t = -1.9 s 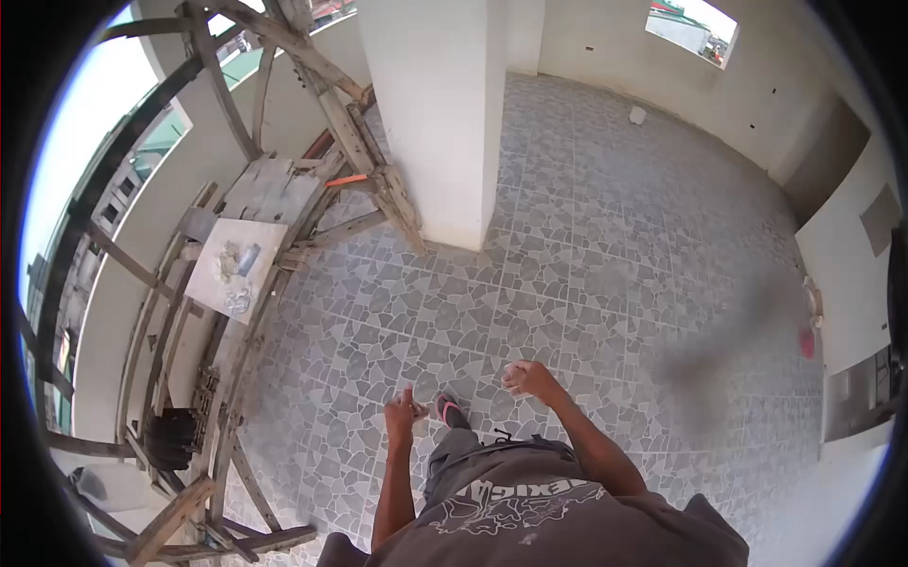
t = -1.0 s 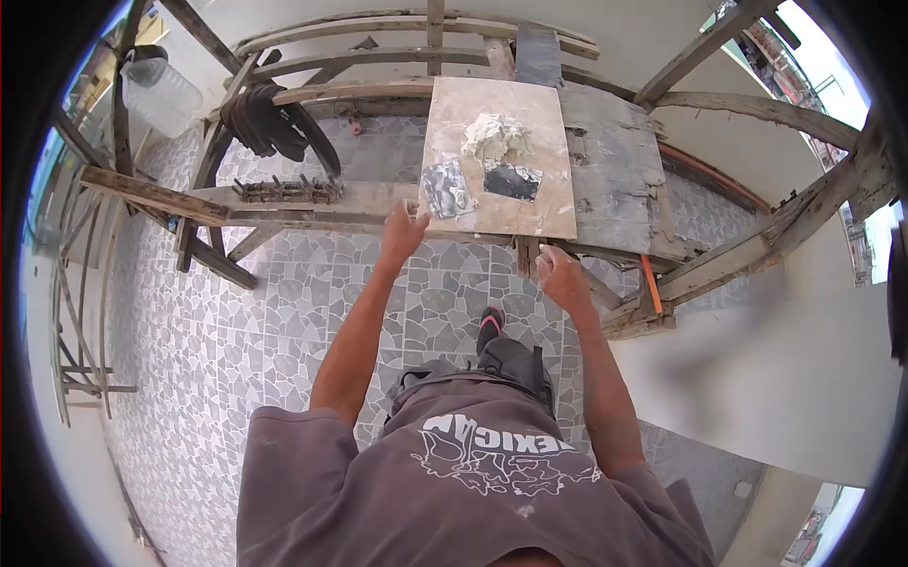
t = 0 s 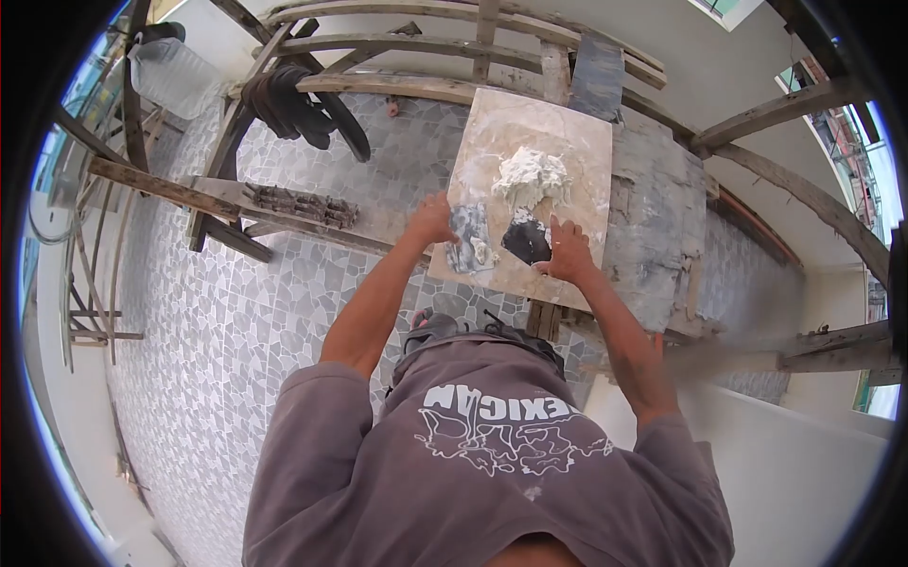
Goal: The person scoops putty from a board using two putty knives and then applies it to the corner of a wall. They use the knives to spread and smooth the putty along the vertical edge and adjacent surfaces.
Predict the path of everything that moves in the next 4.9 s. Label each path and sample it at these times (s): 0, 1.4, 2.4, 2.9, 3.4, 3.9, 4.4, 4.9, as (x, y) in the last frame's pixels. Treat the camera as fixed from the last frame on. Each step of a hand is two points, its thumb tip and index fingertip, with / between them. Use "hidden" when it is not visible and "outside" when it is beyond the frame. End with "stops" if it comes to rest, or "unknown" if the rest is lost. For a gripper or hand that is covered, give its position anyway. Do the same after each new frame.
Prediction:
light gray mottled putty knife: (470, 237) (416, 224) (388, 245) (412, 235) (494, 180) (493, 175) (465, 230) (467, 217)
dark steel putty knife: (526, 241) (511, 255) (471, 233) (433, 202) (501, 195) (592, 143) (541, 181) (542, 163)
mound of white putty: (532, 177) (532, 177) (532, 177) (532, 177) (532, 177) (540, 171) (531, 165) (523, 135)
left hand: (455, 243)/(443, 197) (384, 213)/(393, 210) (367, 230)/(374, 227) (393, 214)/(403, 214) (479, 157)/(474, 165) (482, 150)/(480, 158) (458, 211)/(453, 212) (464, 202)/(461, 198)
right hand: (540, 266)/(557, 218) (538, 278)/(541, 266) (499, 253)/(499, 239) (526, 244)/(518, 226) (528, 243)/(517, 219) (568, 193)/(562, 176) (536, 221)/(530, 201) (575, 202)/(582, 191)

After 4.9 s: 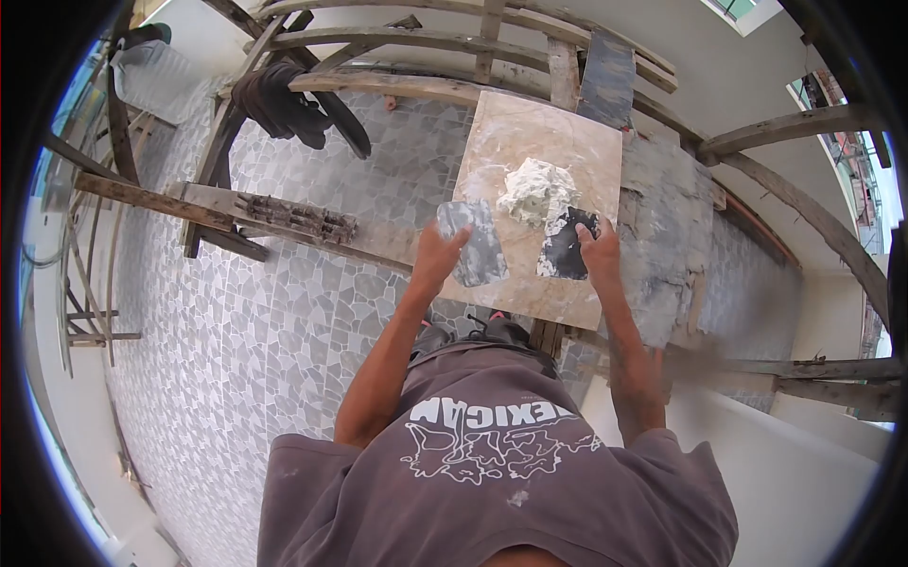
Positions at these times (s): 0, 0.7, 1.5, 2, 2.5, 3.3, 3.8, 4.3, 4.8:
light gray mottled putty knife: (472, 242) (470, 253) (502, 229) (500, 211) (517, 239) (528, 171) (492, 211) (465, 235) (462, 247)
dark steel putty knife: (569, 244) (560, 249) (540, 278) (580, 235) (571, 217) (562, 205) (553, 223) (557, 210) (565, 207)
mound of white putty: (538, 191) (538, 191) (538, 191) (538, 191) (538, 191) (557, 198) (549, 192) (540, 190) (534, 193)
left hand: (470, 229)/(467, 222) (467, 239)/(465, 233) (496, 212)/(509, 212) (491, 191)/(495, 192) (517, 213)/(526, 220) (526, 172)/(516, 162) (486, 196)/(474, 186) (456, 225)/(451, 218) (453, 234)/(442, 229)
right hand: (584, 226)/(592, 214) (578, 260)/(576, 237) (546, 290)/(537, 250) (582, 257)/(580, 237) (574, 215)/(558, 213) (572, 222)/(566, 200) (537, 232)/(536, 218) (535, 222)/(534, 215) (550, 219)/(547, 212)

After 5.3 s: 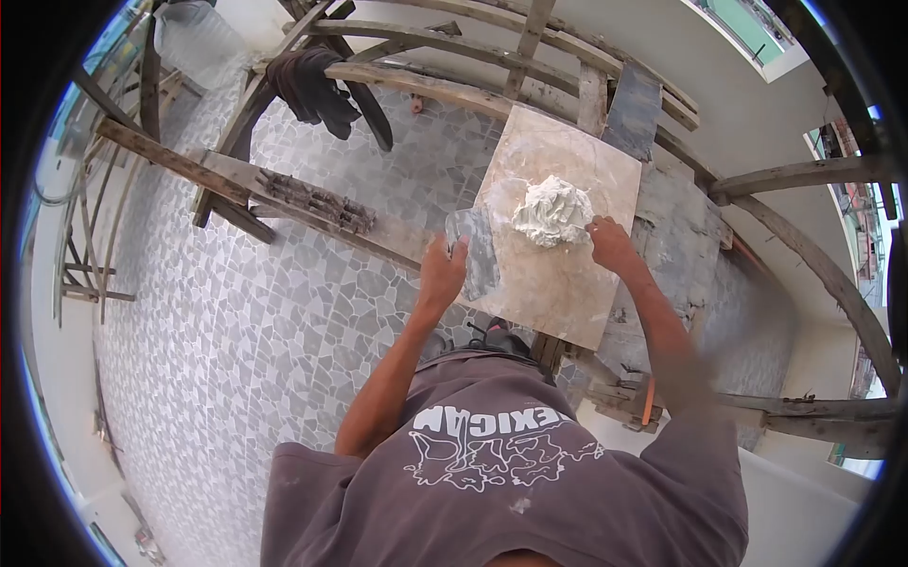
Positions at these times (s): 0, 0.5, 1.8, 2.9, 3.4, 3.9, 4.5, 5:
light gray mottled putty knife: (474, 252) (484, 260) (488, 285) (488, 275) stops
dark steel putty knife: (589, 230) hidden (575, 247) (592, 237) (564, 217) (591, 206) (597, 226) (620, 252)
left hand: (462, 239)/(454, 235) (476, 250)/(466, 244) (480, 278)/(465, 268) (482, 267)/(455, 247) (485, 270)/(447, 251) (481, 281)/(437, 276) (481, 281)/(425, 270) (495, 258)/(460, 236)
right hand: (593, 243)/(590, 237) (576, 229)/(567, 218) (589, 256)/(582, 243) (595, 247)/(589, 234) (554, 230)/(554, 222) (597, 220)/(593, 213) (597, 240)/(597, 233) (622, 246)/(626, 239)

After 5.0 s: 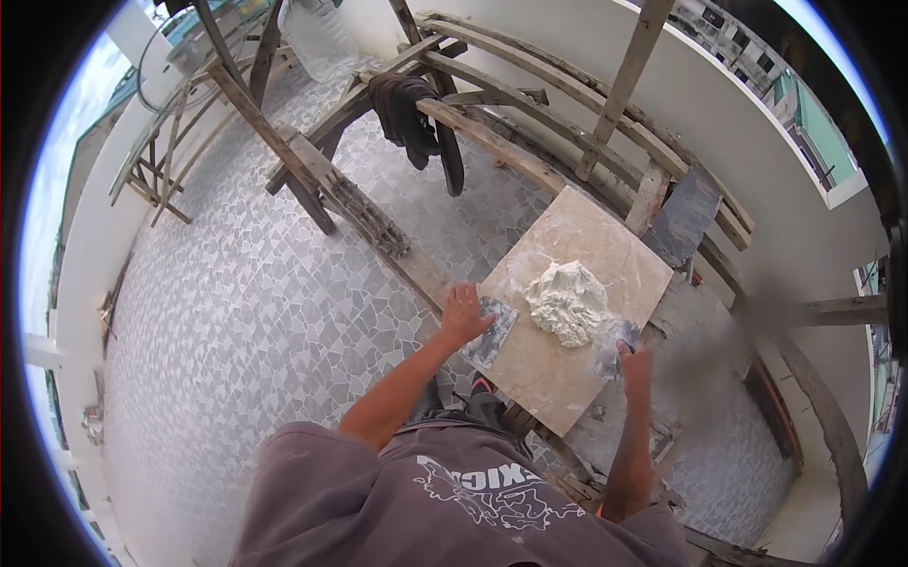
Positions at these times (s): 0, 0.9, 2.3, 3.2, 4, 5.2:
beige square tile board: (570, 308) (566, 315) (229, 304) (132, 312) (117, 315) (104, 254)
light gray mottled putty knife: (488, 332) (491, 342) (210, 381) (137, 347) (123, 334) (105, 273)
dark steel putty knife: (616, 349) (626, 357) (241, 285) (128, 287) (113, 295) (104, 241)
mound of white putty: (567, 302) (573, 306) (208, 308) (124, 315) (112, 317) (101, 255)
left hand: (497, 316)/(473, 286) (512, 289)/(479, 290) (190, 355)/(198, 365) (126, 352)/(132, 352) (116, 343)/(120, 341) (100, 275)/(102, 274)
right hand: (618, 343)/(626, 338) (639, 349)/(636, 343) (237, 272)/(244, 270) (125, 282)/(128, 284) (111, 291)/(113, 291) (103, 239)/(105, 239)

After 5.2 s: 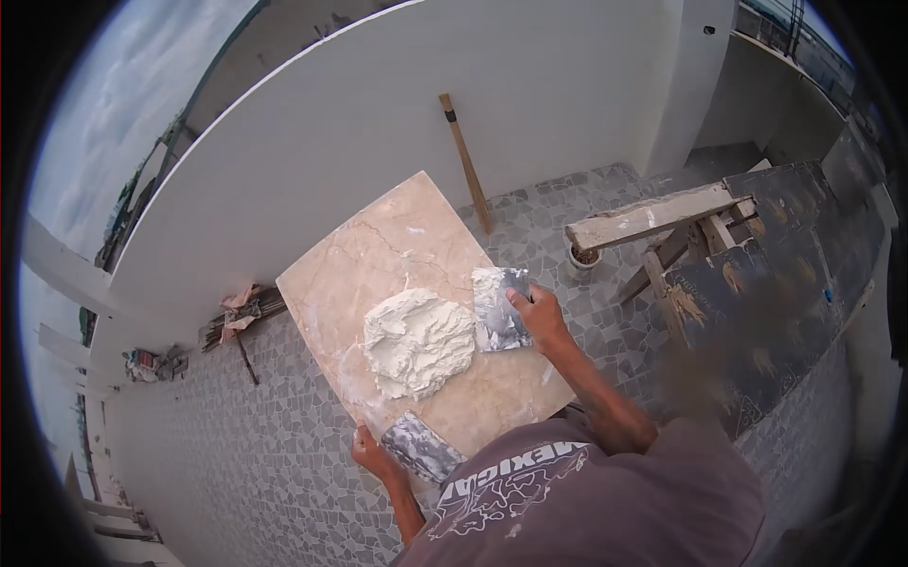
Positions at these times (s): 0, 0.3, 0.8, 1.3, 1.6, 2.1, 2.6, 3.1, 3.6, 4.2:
beige square tile board: (418, 326) (422, 222) (498, 172) (513, 131) (533, 58) (534, 88) (551, 107) (562, 103) (572, 80) (572, 77)
light gray mottled putty knife: (423, 449) (385, 319) (439, 218) (444, 160) (454, 64) (459, 96) (491, 113) (512, 101) (523, 68) (527, 68)
dark steel putty knife: (502, 308) (491, 228) (547, 197) (565, 164) (586, 99) (586, 128) (593, 138) (599, 132) (601, 105) (599, 99)
mound of white putty: (418, 343) (419, 233) (494, 176) (514, 134) (533, 60) (537, 89) (552, 107) (564, 103) (573, 80) (573, 77)
left hand: (358, 425)/(374, 423) (357, 286)/(369, 297) (430, 175)/(429, 188) (456, 117)/(449, 128) (460, 43)/(449, 50) (463, 70)/(452, 79) (489, 90)/(484, 98) (510, 84)/(504, 89) (531, 58)/(525, 66) (534, 58)/(527, 64)
right hand: (507, 296)/(508, 297) (506, 219)/(506, 221) (557, 187)/(556, 192) (581, 152)/(580, 158) (597, 95)/(597, 101) (597, 124)/(595, 130) (601, 135)/(601, 140) (607, 130)/(606, 135) (609, 103)/(609, 108) (607, 98)/(607, 103)

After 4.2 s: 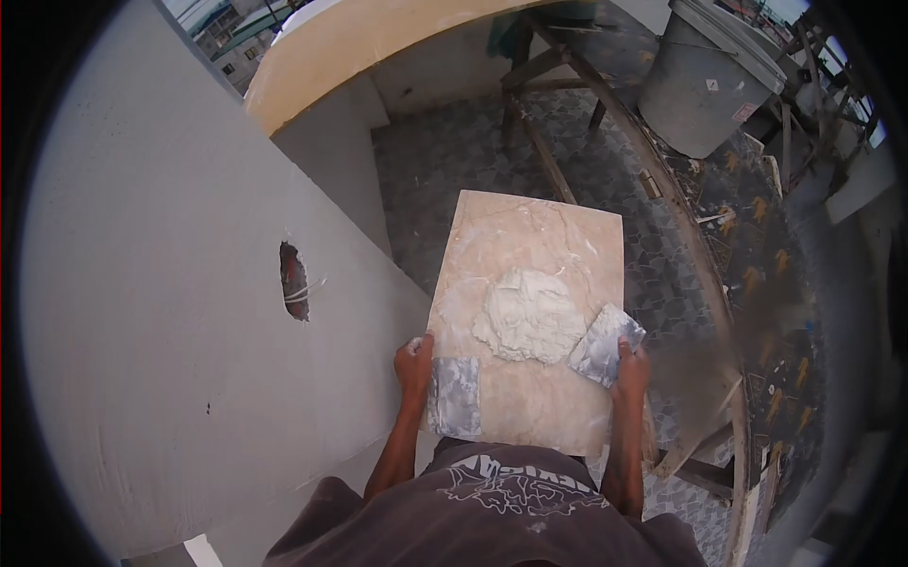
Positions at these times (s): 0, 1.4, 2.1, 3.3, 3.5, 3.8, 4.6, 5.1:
beige square tile board: (528, 320) (520, 203) (535, 240) (538, 256) (529, 262) (524, 300) (533, 272) (534, 272)
light gray mottled putty knife: (454, 397) (477, 260) (494, 280) (512, 310) (507, 310) (510, 345) (529, 313) (530, 315)
dark steel putty knife: (607, 346) (572, 202) (568, 238) (576, 247) (579, 245) (588, 252) (593, 240) (590, 248)
mound of white putty: (529, 316) (514, 198) (530, 235) (534, 251) (528, 251) (524, 280) (533, 274) (537, 270)
left hand: (427, 334)/(429, 352) (443, 227)/(451, 238) (474, 256)/(479, 264) (479, 287)/(485, 292) (475, 286)/(482, 298) (475, 323)/(481, 327) (509, 308)/(506, 307) (505, 310)/(501, 311)
right hand: (622, 339)/(619, 334) (579, 191)/(578, 194) (572, 232)/(573, 236) (581, 238)/(582, 241) (586, 232)/(588, 234) (584, 246)/(582, 235) (600, 236)/(595, 227) (590, 250)/(590, 246)

